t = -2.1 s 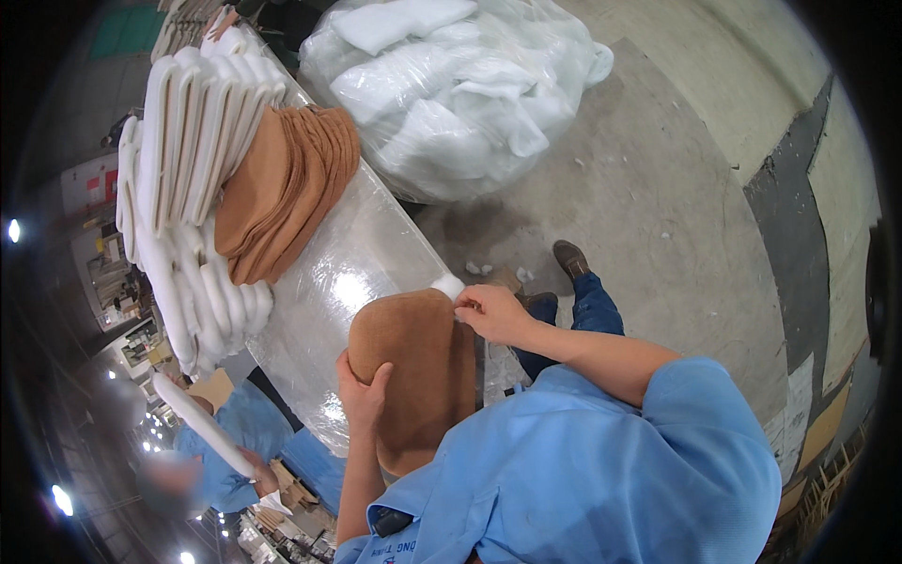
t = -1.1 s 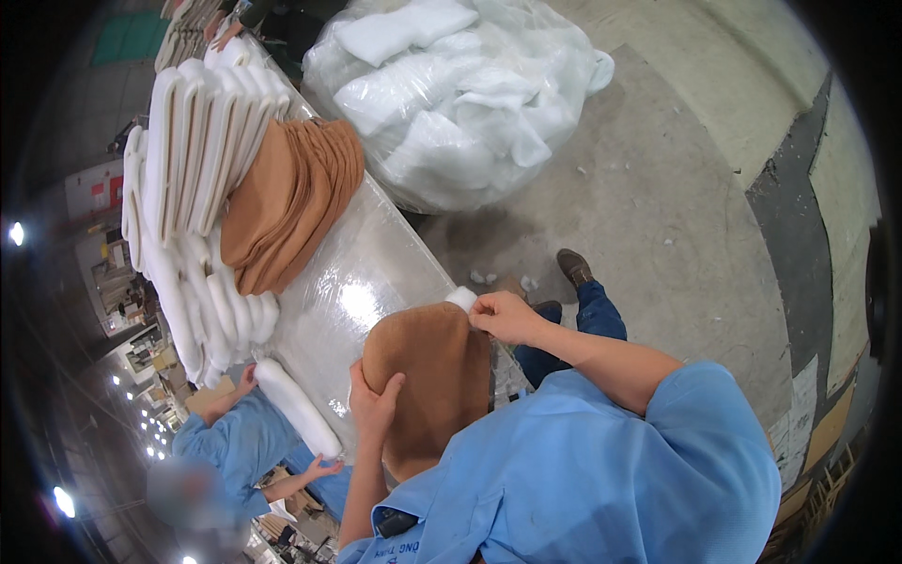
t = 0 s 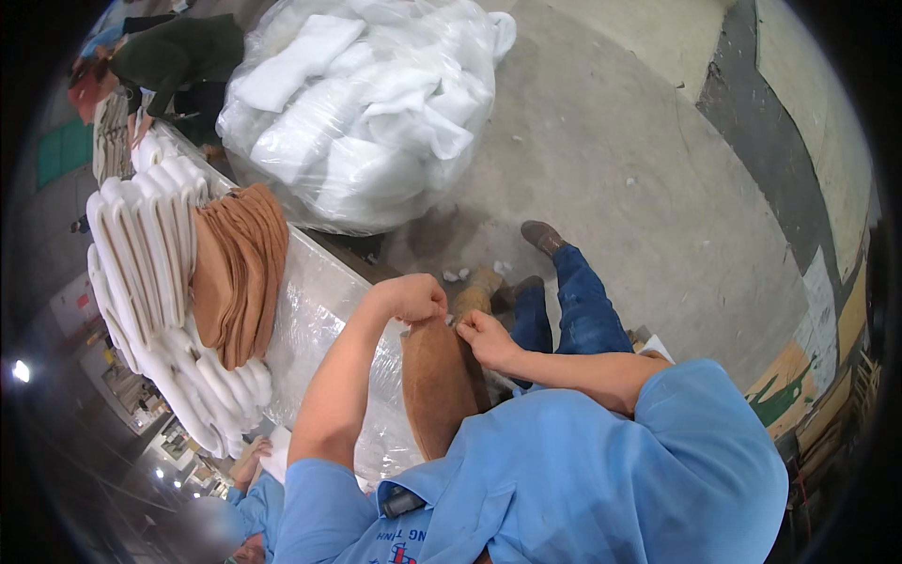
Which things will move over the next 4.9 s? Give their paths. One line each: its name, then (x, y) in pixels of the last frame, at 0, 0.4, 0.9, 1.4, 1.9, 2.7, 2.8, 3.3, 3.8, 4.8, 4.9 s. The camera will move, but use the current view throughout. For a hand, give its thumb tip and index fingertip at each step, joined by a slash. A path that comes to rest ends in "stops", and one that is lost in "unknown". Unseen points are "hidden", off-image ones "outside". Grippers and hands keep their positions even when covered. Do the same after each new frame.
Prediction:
brown fabric-covered chair cushion: (441, 392) (436, 386) (435, 383) (439, 382) (433, 384) (428, 387) (428, 387) (440, 384) (467, 362) (508, 341) (509, 339)
left hand: (436, 317)/(436, 319) (435, 317)/(436, 322) (441, 316)/(439, 320) (444, 304)/(444, 304) (438, 312)/(433, 314) (439, 321)/(431, 326) (442, 323)/(429, 325) (457, 318)/(447, 319) (493, 285)/(488, 289) (483, 252)/(485, 269) (484, 251)/(488, 266)
right hand: (456, 325)/(460, 330) (455, 315)/(458, 324) (456, 312)/(457, 322) (453, 313)/(452, 321) (455, 314)/(453, 315) (455, 322)/(455, 326) (455, 322)/(455, 326) (458, 315)/(453, 326) (487, 290)/(477, 295) (485, 241)/(474, 260) (483, 244)/(470, 264)

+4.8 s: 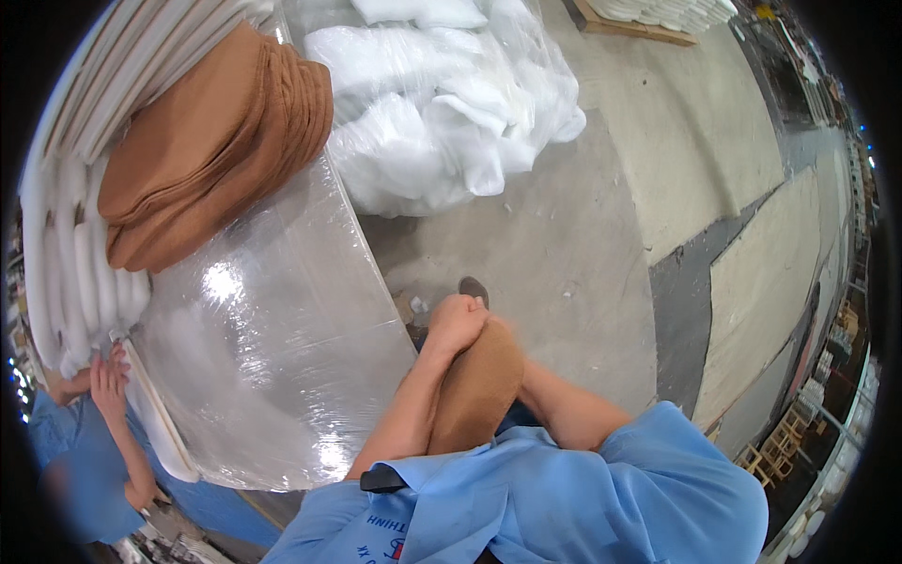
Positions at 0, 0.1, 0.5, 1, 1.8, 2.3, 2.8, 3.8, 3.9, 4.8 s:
brown fabric-covered chair cushion: (467, 398) (467, 396) (475, 401) (476, 409) (428, 407) (436, 414) (440, 446) (436, 422) (434, 417) (260, 457)
left hand: (487, 307)/(475, 322) (486, 306)/(476, 320) (494, 315)/(485, 330) (465, 325)/(465, 337) (446, 331)/(439, 342) (453, 326)/(450, 337) (407, 389)/(402, 378) (379, 403)/(377, 408) (366, 405)/(370, 410) (304, 529)/(275, 520)
right hand: (482, 296)/(460, 306) (481, 298)/(458, 308) (488, 314)/(472, 324) (456, 320)/(452, 334) (478, 304)/(464, 318) (487, 315)/(455, 332) (483, 284)/(467, 338) (410, 337)/(408, 325) (409, 333)/(408, 321) (377, 368)/(370, 343)

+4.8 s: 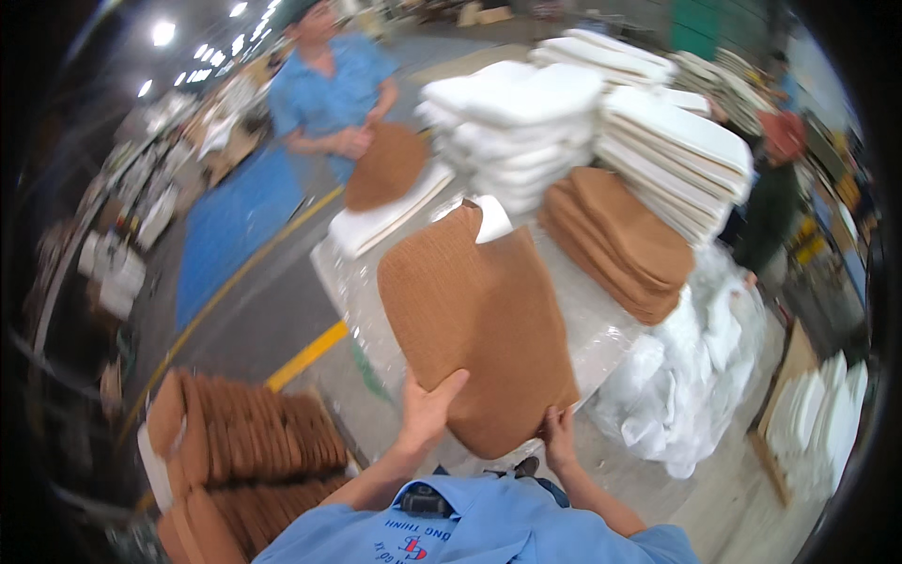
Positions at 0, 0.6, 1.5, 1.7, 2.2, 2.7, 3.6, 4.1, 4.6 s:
brown fabric-covered chair cushion: (476, 327) (525, 423) (481, 437) (483, 437) (476, 441) (463, 458) (470, 460) (458, 461) (479, 459)
left hand: (465, 371)/(442, 341) (461, 413)/(491, 386) (523, 442)/(539, 434) (530, 446)/(552, 441) (528, 461)/(532, 454) (540, 480)/(526, 473) (536, 486)/(520, 479) (533, 488)/(518, 478) (531, 477)/(525, 465)
right hand: (554, 405)/(556, 396) (602, 458)/(601, 445) (545, 479)/(541, 471) (543, 484)/(544, 475) (540, 477)/(536, 470) (537, 487)/(529, 489) (528, 490)/(519, 489) (513, 484)/(509, 480) (523, 474)/(515, 473)

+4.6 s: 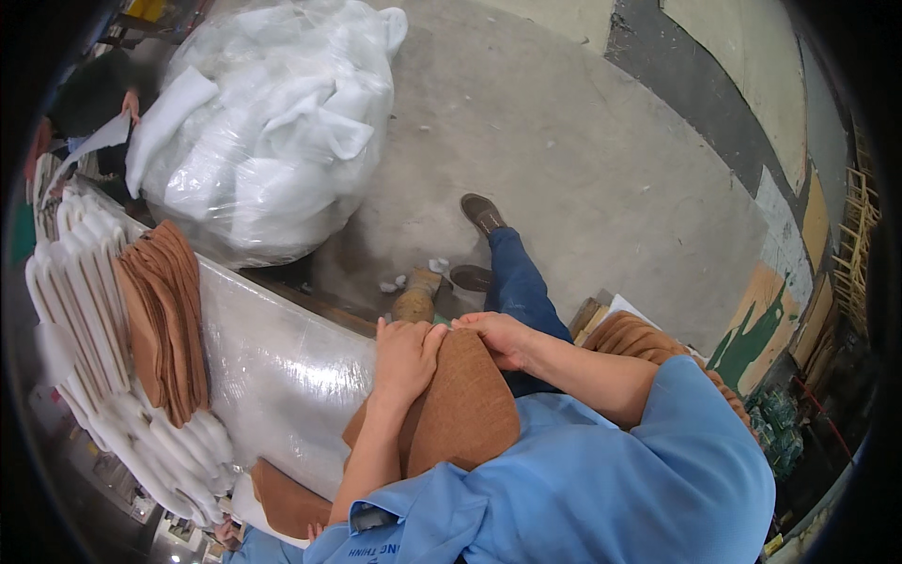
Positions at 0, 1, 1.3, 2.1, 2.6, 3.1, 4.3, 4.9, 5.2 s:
brown fabric-covered chair cushion: (443, 416) (435, 403) (433, 401) (415, 426) (442, 409) (447, 401) (366, 388) (396, 366) (397, 368)
left hand: (441, 327)/(432, 336) (373, 404)/(373, 400) (363, 397)/(370, 398) (388, 484)/(399, 479) (396, 455)/(420, 455) (391, 453)/(412, 451) (392, 464)/(341, 441) (427, 454)/(369, 436) (410, 456)/(358, 432)
right hand: (448, 321)/(450, 333) (394, 310)/(401, 303) (370, 298)/(380, 306) (404, 323)/(422, 281) (412, 287)/(448, 269) (393, 303)/(426, 306) (383, 222)/(384, 235) (427, 240)/(408, 259) (426, 243)/(412, 257)

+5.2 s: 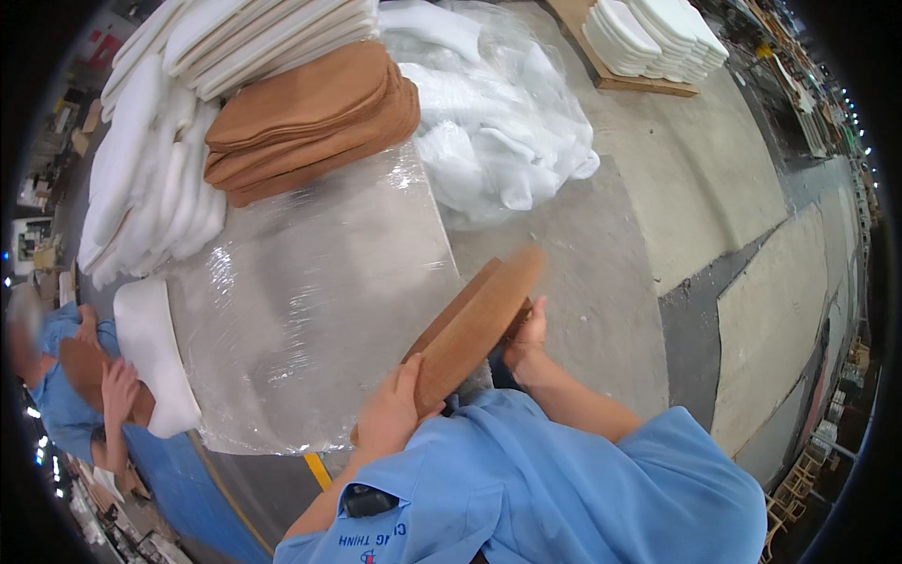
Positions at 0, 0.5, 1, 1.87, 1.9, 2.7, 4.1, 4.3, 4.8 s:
brown fabric-covered chair cushion: (464, 343) (460, 332) (473, 346) (472, 373) (471, 377) (487, 360) (481, 362) (469, 371) (458, 266)
left hand: (438, 404)/(411, 355) (439, 397)/(417, 353) (460, 418)/(446, 373) (509, 307)/(492, 305) (511, 308)/(495, 306) (524, 283)/(510, 286) (439, 354)/(441, 344) (369, 355)/(367, 351) (401, 268)/(415, 254)
right hand: (542, 296)/(510, 295) (534, 295)/(509, 293) (527, 297)/(500, 297) (515, 330)/(496, 324) (515, 332)/(496, 326) (517, 322)/(507, 315) (560, 366)/(537, 327) (517, 392)/(490, 366) (506, 312)/(509, 276)

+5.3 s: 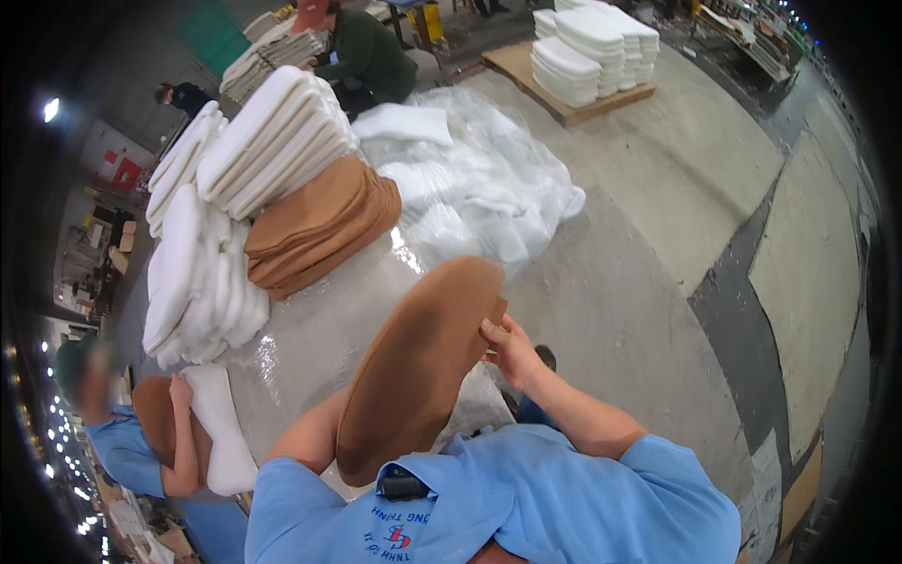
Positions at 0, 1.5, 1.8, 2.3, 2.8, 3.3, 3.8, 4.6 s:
brown fabric-covered chair cushion: (416, 368) (487, 423) (499, 420) (503, 420) (488, 432) (465, 420) (475, 422) (473, 433)
left hand: (435, 370)/(451, 380) (490, 348)/(481, 359) (492, 345)/(484, 357) (489, 344)/(481, 358) (464, 404)/(457, 407) (420, 417)/(419, 419) (415, 421)/(422, 432) (408, 444)/(408, 451)
right hand: (482, 321)/(484, 311) (496, 381)/(491, 372) (480, 358)/(476, 358) (491, 368)/(486, 375) (503, 340)/(511, 340) (453, 346)/(460, 343) (443, 344)/(456, 355) (437, 340)/(448, 345)

